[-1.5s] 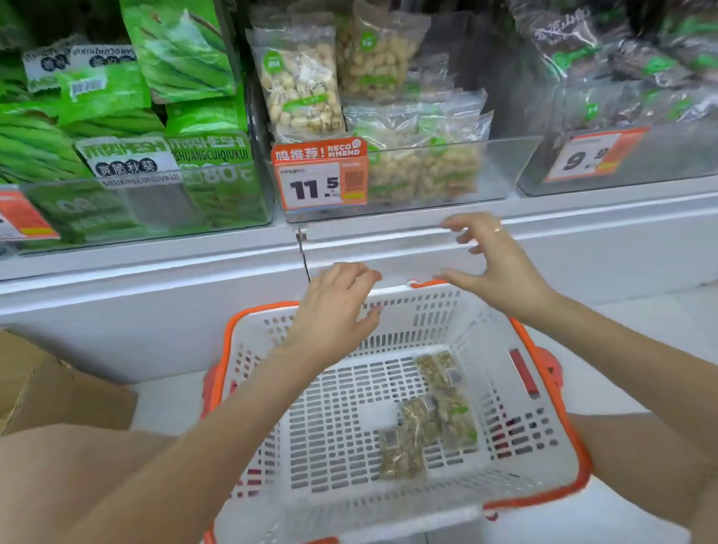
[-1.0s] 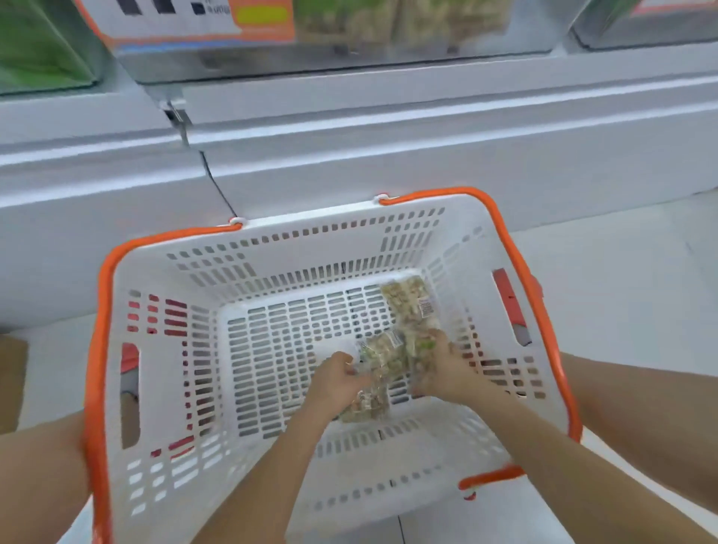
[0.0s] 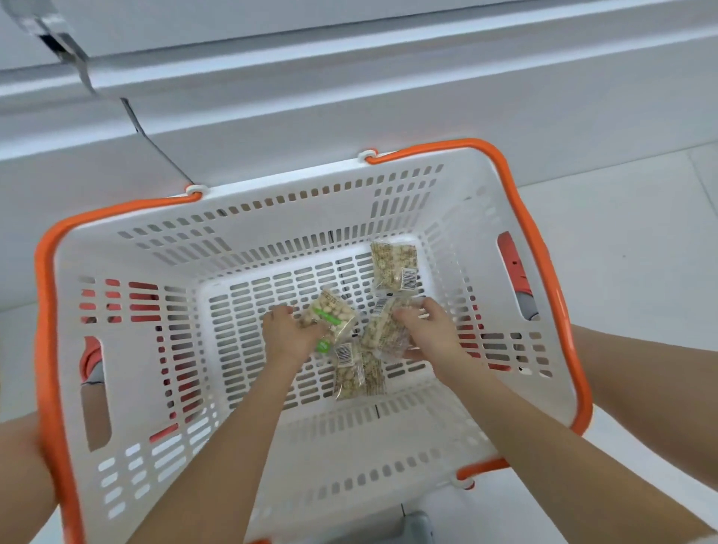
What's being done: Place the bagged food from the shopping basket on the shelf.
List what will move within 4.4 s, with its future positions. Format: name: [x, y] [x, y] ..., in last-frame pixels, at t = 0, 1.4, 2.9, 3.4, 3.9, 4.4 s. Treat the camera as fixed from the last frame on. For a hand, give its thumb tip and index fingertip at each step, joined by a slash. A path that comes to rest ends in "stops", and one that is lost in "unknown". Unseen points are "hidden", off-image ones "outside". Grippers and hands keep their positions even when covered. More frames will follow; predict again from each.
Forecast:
clear bag of peanuts with green label: [330, 320] [104, 317] hidden [99, 201] hidden hidden
clear bag of peanuts with green label: [389, 328] [324, 528] hidden hidden hidden hidden
left hand: [325, 322]/[293, 307] [103, 318]/[78, 304] unknown
right hand: [393, 307]/[403, 303] [340, 310]/[376, 231] unknown

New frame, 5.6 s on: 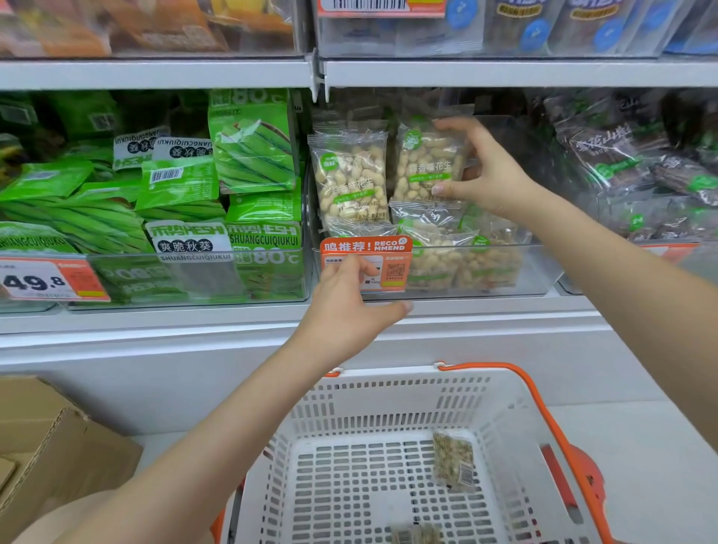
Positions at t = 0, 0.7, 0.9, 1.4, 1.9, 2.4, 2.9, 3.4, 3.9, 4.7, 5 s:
clear bag of peanuts with green label: [415, 535] [415, 535] [415, 535] [415, 535] [426, 543] [406, 499] [395, 477] [370, 382] [364, 366] [383, 377] [392, 382]
clear bag of peanuts with green label: [454, 461] [454, 461] [454, 461] [454, 461] [447, 453] [445, 473] [458, 456] [445, 450] [433, 424] [475, 472] [461, 377]
left hand: [411, 302]/[381, 273] [411, 338]/[383, 306] [395, 399]/[373, 366] outside/[405, 512] outside/[438, 525] [403, 493]/[415, 511] [395, 480]/[389, 471] [370, 330]/[400, 361] [403, 411]/[401, 362] [408, 388]/[410, 370] [416, 351]/[419, 351]
right hand: [431, 190]/[436, 128] [456, 196]/[485, 115] [487, 260]/[520, 224] [470, 542]/[451, 483] [439, 456]/[470, 449] [432, 471]/[456, 457] [439, 447]/[447, 418] [453, 400]/[405, 379] [444, 420]/[394, 364] [459, 440]/[426, 376] [460, 355]/[480, 355]

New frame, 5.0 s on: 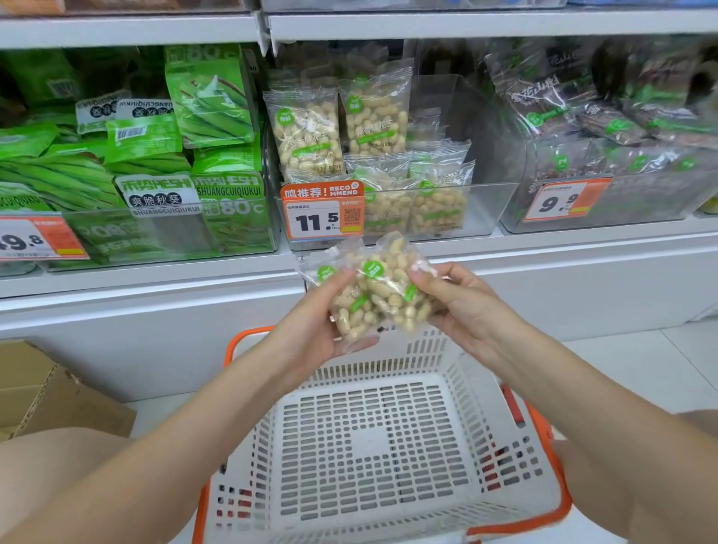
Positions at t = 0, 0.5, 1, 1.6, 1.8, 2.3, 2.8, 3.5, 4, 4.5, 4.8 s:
clear bag of peanuts with green label: [346, 297] [333, 219] [317, 131] [318, 130] [322, 132] [306, 129] stops
clear bag of peanuts with green label: [397, 283] [389, 220] [377, 116] [373, 125] [372, 127] [359, 124] [364, 125] [376, 129] [374, 121] stops
left hand: [364, 269]/[373, 279] [362, 212]/[343, 200] [326, 120]/[290, 108] [318, 123]/[285, 70] [316, 136]/[297, 83] [350, 164]/[334, 107] [362, 174]/[331, 118] [380, 177]/[361, 116] [349, 194]/[335, 139] stops
right hand: [404, 275]/[422, 275] [394, 233]/[405, 207] [373, 130]/[399, 121] [380, 135]/[415, 101] [382, 142]/[411, 83] [363, 153]/[367, 98] [364, 145]/[369, 90] [363, 145]/[400, 91] [392, 165]/[411, 147] [417, 164]/[463, 110] [414, 166]/[441, 104]

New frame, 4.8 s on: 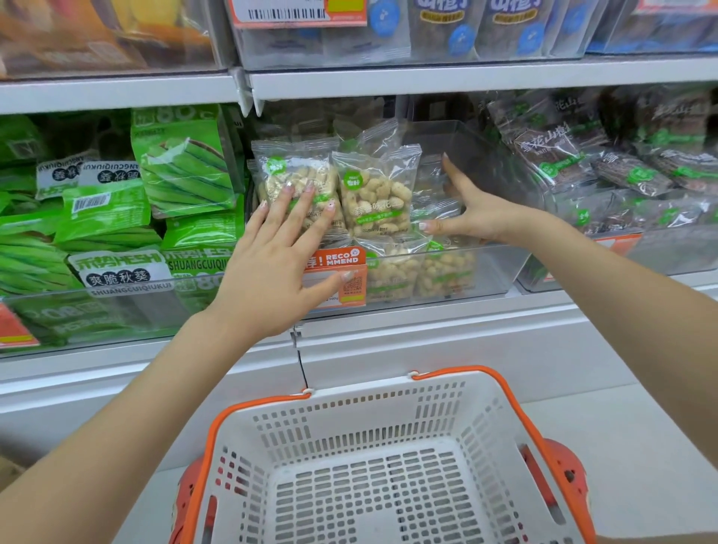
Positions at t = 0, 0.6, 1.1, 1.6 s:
left hand: [348, 269]/[330, 201] [377, 286]/[370, 215] [385, 275]/[366, 205] [381, 274]/[366, 200]
right hand: [418, 224]/[444, 155] [420, 109]/[397, 129] [371, 184]/[395, 159] [341, 181]/[366, 157]

